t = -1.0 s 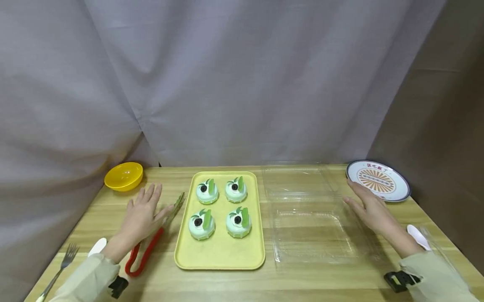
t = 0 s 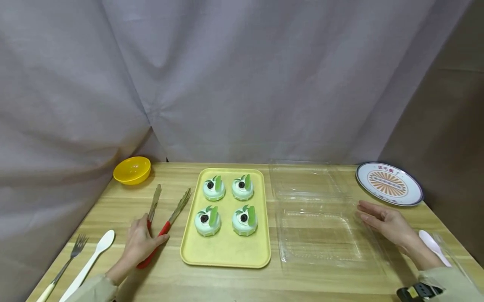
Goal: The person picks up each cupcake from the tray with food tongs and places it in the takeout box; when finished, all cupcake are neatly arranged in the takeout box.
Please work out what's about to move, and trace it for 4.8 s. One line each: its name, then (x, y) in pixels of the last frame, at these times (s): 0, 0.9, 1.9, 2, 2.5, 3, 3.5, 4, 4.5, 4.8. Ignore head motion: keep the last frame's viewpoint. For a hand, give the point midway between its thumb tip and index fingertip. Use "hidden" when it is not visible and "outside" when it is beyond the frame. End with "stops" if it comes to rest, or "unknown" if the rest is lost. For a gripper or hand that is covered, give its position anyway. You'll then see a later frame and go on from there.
red-handled metal tongs: (160, 224) (158, 216) (164, 222) (164, 222) (165, 222) (165, 222) (162, 218) (219, 207) (290, 225) (300, 230)
green frosted cupcake: (208, 221) (208, 221) (208, 221) (208, 221) (208, 221) (207, 221) (205, 213) (264, 198) (335, 220) (343, 229)
left hand: (167, 224) (164, 217) (171, 222) (171, 222) (173, 222) (173, 223) (170, 218) (224, 209) (294, 225) (304, 230)

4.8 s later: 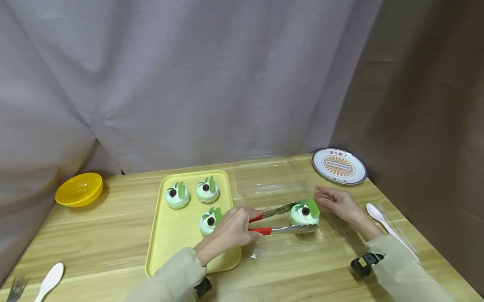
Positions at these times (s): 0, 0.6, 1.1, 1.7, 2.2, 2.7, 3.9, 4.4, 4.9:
red-handled metal tongs: (266, 223) (274, 226) (277, 228) (277, 232) (275, 223) (182, 218) (168, 236) (169, 225) (238, 205)
green frosted cupcake: (305, 215) (312, 221) (312, 225) (313, 229) stops
green frosted cupcake: (212, 223) (212, 223) (212, 223) (212, 223) (212, 223) (212, 223) (213, 224) (215, 211) (281, 198)
left hand: (270, 222) (277, 225) (280, 228) (280, 230) (276, 222) (189, 218) (173, 235) (177, 225) (241, 205)

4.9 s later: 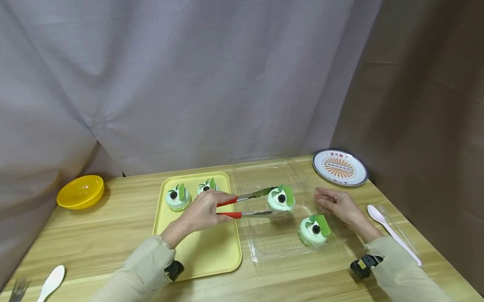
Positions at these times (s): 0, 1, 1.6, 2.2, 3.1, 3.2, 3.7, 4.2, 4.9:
red-handled metal tongs: (238, 207) (255, 210) (256, 210) (256, 210) stops
green frosted cupcake: (281, 200) (292, 208) stops
left hand: (242, 207) (260, 210) stops

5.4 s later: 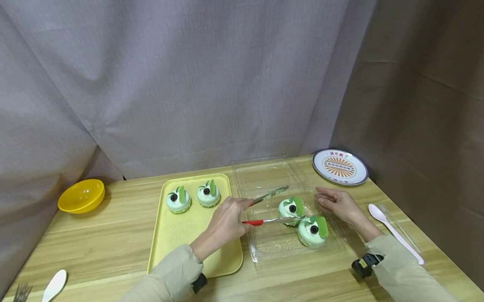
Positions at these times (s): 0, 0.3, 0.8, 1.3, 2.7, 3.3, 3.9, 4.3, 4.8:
red-handled metal tongs: (257, 212) (254, 206) (164, 201) (134, 211) (139, 203) (138, 207) (154, 204) (223, 224) (243, 232)
green frosted cupcake: (178, 200) (178, 200) (178, 200) (178, 200) (178, 201) (177, 203) (194, 192) (265, 215) (282, 227)
left hand: (261, 212) (257, 207) (172, 201) (141, 211) (145, 205) (145, 208) (160, 206) (225, 223) (246, 232)

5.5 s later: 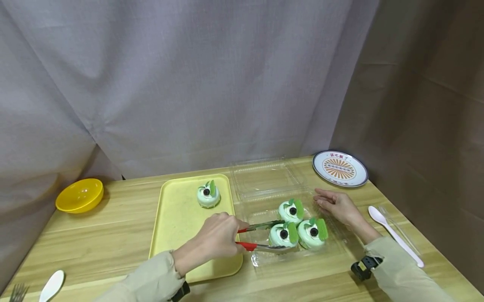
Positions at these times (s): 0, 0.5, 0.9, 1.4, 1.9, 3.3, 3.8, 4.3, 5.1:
red-handled metal tongs: (251, 237) (249, 235) (248, 234) (234, 216) (171, 196) (173, 203) (206, 202) (226, 212) (232, 213)
green frosted cupcake: (209, 195) (209, 195) (209, 195) (209, 195) (209, 195) (209, 194) (246, 192) (265, 209) (266, 213)
left hand: (254, 239) (252, 235) (251, 234) (235, 214) (177, 196) (178, 203) (210, 202) (229, 211) (235, 213)

